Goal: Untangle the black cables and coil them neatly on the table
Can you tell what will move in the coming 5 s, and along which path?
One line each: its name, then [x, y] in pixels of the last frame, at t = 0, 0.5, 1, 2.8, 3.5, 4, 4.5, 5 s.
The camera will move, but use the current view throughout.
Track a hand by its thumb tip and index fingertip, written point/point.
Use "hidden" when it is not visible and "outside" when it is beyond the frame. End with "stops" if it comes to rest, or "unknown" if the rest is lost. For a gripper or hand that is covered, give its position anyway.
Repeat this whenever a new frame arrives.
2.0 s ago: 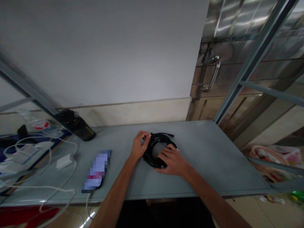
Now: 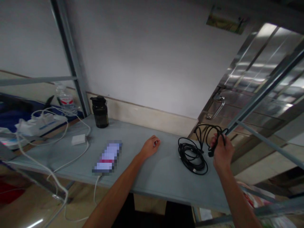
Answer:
short black cable: [211, 137] [205, 142] [200, 146] [157, 146] [171, 141] [169, 141] [169, 141] [163, 137]

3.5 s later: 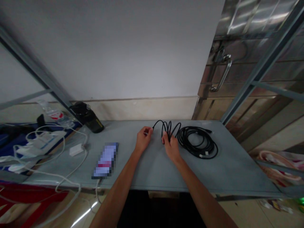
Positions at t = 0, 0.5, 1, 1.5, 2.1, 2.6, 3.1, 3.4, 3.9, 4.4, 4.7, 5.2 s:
short black cable: [167, 130] [165, 130] [164, 131] [157, 128] [155, 128] stops
left hand: [152, 129]/[152, 130] [154, 129]/[155, 131] [150, 127]/[153, 128] [133, 125]/[136, 125] [125, 128]/[132, 127] [126, 126]/[133, 127] [127, 126]/[133, 126] [129, 125]/[134, 126] [130, 125]/[134, 126] [131, 126]/[135, 127] [133, 125]/[136, 127] [135, 125]/[137, 127]
right hand: [165, 132]/[163, 142] [164, 134]/[161, 144] [173, 130]/[167, 138] [181, 129]/[177, 132] [184, 129]/[177, 133] [179, 129]/[173, 134] [175, 129]/[170, 135] [166, 132]/[165, 136] [164, 134]/[164, 139] [160, 136]/[162, 145] [156, 141]/[159, 149] [156, 140]/[157, 146]

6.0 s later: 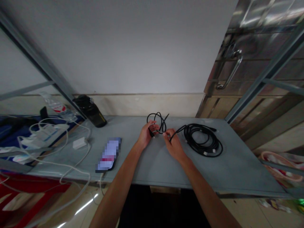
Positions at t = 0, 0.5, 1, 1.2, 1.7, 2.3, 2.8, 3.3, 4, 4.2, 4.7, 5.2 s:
short black cable: [161, 125] [161, 126] [163, 128] [164, 128] [163, 128] [165, 128] [166, 129] [165, 129] [165, 133] [164, 134] stops
left hand: [152, 120]/[156, 122] [157, 124]/[158, 124] [161, 127]/[161, 128] [161, 127]/[162, 130] [163, 129]/[162, 131] [163, 128]/[163, 130] [161, 127]/[160, 125] [159, 127]/[159, 124] [162, 129]/[164, 127] [161, 128]/[162, 125] [161, 126]/[161, 128] [162, 127]/[161, 129]
right hand: [165, 133]/[164, 135] [164, 133]/[165, 136] [165, 133]/[164, 136] [165, 133]/[165, 134] [165, 133]/[163, 135] [168, 130]/[167, 135] [170, 129]/[169, 136] [169, 129]/[168, 137] [167, 133]/[164, 143] [169, 132]/[165, 143] [170, 129]/[167, 137] [166, 130]/[165, 138]

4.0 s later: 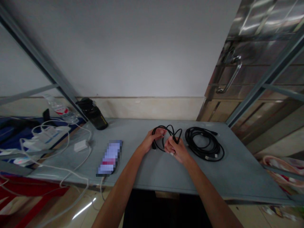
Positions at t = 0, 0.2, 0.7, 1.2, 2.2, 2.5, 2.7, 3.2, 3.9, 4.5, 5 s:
short black cable: [166, 137] [165, 138] [164, 138] [164, 139] [165, 139] [165, 137] [164, 136] [153, 130] [161, 137] [160, 137] [168, 136]
left hand: [164, 132]/[165, 130] [163, 131]/[164, 129] [163, 130]/[162, 131] [164, 131]/[163, 132] [165, 132]/[163, 132] [162, 128]/[162, 130] [160, 127]/[161, 130] [152, 124]/[152, 128] [159, 128]/[158, 128] [157, 128]/[157, 127] [161, 129]/[161, 128]
right hand: [169, 137]/[166, 146] [171, 136]/[167, 146] [172, 132]/[169, 140] [168, 134]/[167, 141] [168, 134]/[168, 137] [176, 131]/[173, 131] [179, 130]/[173, 131] [173, 131]/[166, 133] [164, 142]/[161, 137] [167, 135]/[165, 141] [180, 129]/[176, 136]

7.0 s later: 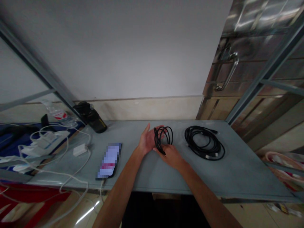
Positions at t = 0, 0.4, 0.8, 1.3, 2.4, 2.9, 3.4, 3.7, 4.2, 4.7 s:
short black cable: [163, 139] [163, 140] [164, 140] [163, 139] [162, 146] stops
thin black cable: hidden hidden hidden hidden hidden [209, 126] [213, 85] [166, 115] [165, 126] [165, 125]
left hand: [150, 122]/[164, 128] [154, 124]/[165, 130] [158, 126]/[167, 131] [158, 134]/[165, 127] [157, 135]/[163, 130] [159, 136]/[163, 132] [159, 136]/[163, 132] [159, 135]/[161, 131] [161, 136]/[163, 133] [163, 137]/[165, 136]
right hand: [153, 149]/[155, 152] [154, 151]/[154, 152] [154, 153]/[156, 153] [154, 155]/[155, 151] [200, 153]/[197, 149] [210, 132]/[211, 133] [234, 78]/[220, 93] [169, 120]/[169, 124] [164, 133]/[163, 135] [163, 133]/[163, 134]

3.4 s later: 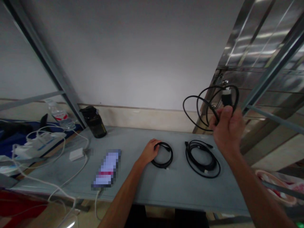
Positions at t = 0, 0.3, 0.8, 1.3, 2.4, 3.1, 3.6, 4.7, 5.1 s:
thin black cable: [212, 108] [169, 126] [166, 137] stops
left hand: [159, 145]/[163, 142] [159, 145]/[162, 141] [161, 146]/[164, 144] [165, 147]/[165, 146] [156, 134]/[156, 136] [157, 134]/[157, 134] [158, 135]/[157, 132] [165, 141]/[163, 141] [163, 139]/[162, 142]
right hand: [229, 106]/[217, 114] [173, 131]/[171, 135] [164, 143]/[163, 145] [164, 143]/[163, 144] [165, 142]/[164, 144] [165, 142]/[163, 145] [160, 147]/[160, 146] [164, 144]/[162, 145] [164, 143]/[163, 144]

